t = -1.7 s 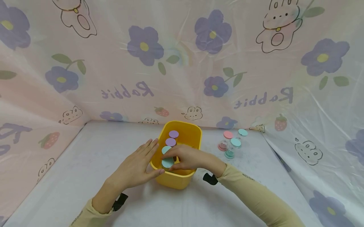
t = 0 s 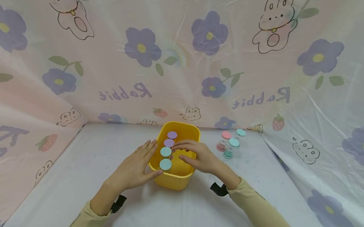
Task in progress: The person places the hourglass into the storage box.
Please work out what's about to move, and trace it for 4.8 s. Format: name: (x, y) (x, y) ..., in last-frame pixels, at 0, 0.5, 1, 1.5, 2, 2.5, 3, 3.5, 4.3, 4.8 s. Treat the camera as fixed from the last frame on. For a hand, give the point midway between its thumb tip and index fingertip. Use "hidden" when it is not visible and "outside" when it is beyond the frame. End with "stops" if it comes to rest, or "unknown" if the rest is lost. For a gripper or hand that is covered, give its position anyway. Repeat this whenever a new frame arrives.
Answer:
teal hourglass: (231, 149) (231, 149) (231, 149) (231, 149) (231, 149) (231, 148) (231, 149) (229, 149) (223, 136) (212, 127)
right hand: (178, 155) (194, 145) (213, 139) (231, 136) (237, 140) (236, 142) (235, 143) (234, 143) (229, 130) (217, 121)

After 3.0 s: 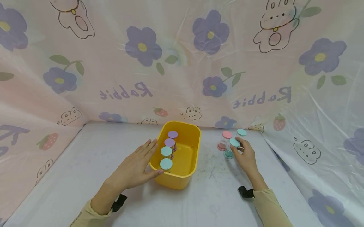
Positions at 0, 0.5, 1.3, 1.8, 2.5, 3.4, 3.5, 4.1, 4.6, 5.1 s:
teal hourglass: (231, 149) (230, 149) (224, 136) (213, 127) (196, 127) (184, 137) (184, 138) (184, 143) stops
right hand: (236, 143) (235, 142) (229, 129) (218, 121) (199, 120) (184, 132) (184, 134) (184, 138) stops

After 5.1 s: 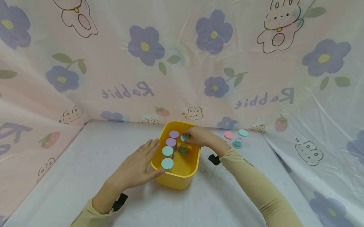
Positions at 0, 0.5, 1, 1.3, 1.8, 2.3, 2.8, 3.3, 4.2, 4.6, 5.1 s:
right hand: (184, 139) (186, 137) (196, 129) (209, 127) (225, 129) (231, 131) (231, 134) (231, 135) (232, 133) (231, 129) (227, 125)

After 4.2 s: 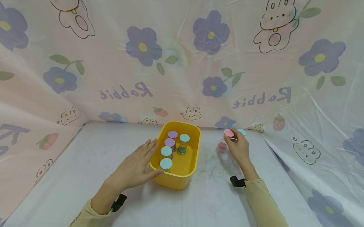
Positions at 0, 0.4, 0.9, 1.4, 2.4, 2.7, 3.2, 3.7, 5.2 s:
pink hourglass: (225, 139) (224, 135) (220, 132) (211, 130) (187, 138) (183, 143) (180, 148) (180, 151) (179, 151)
right hand: (230, 133) (229, 128) (224, 124) (215, 122) (188, 132) (184, 137) (179, 144) (180, 147) (179, 147)

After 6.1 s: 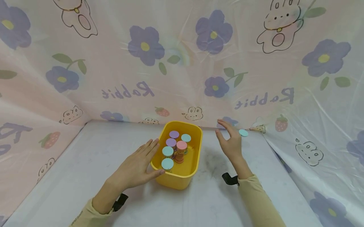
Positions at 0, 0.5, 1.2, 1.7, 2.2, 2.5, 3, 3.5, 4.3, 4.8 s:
teal hourglass: (242, 135) (242, 135) (240, 138) (240, 139) (240, 138) (240, 139) (237, 139) (234, 135) (221, 132) (210, 134)
right hand: (220, 126) (247, 125) (249, 131) (247, 133) (245, 133) (246, 133) (244, 133) (240, 128) (227, 124) (215, 126)

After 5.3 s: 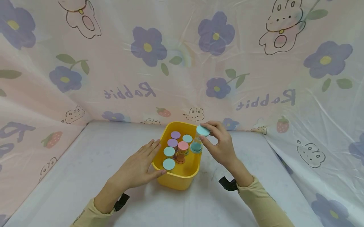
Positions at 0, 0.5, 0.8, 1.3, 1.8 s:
teal hourglass: (200, 139) (189, 147) (184, 152) (181, 157) (180, 160)
right hand: (203, 132) (191, 140) (185, 147) (180, 154) (179, 158)

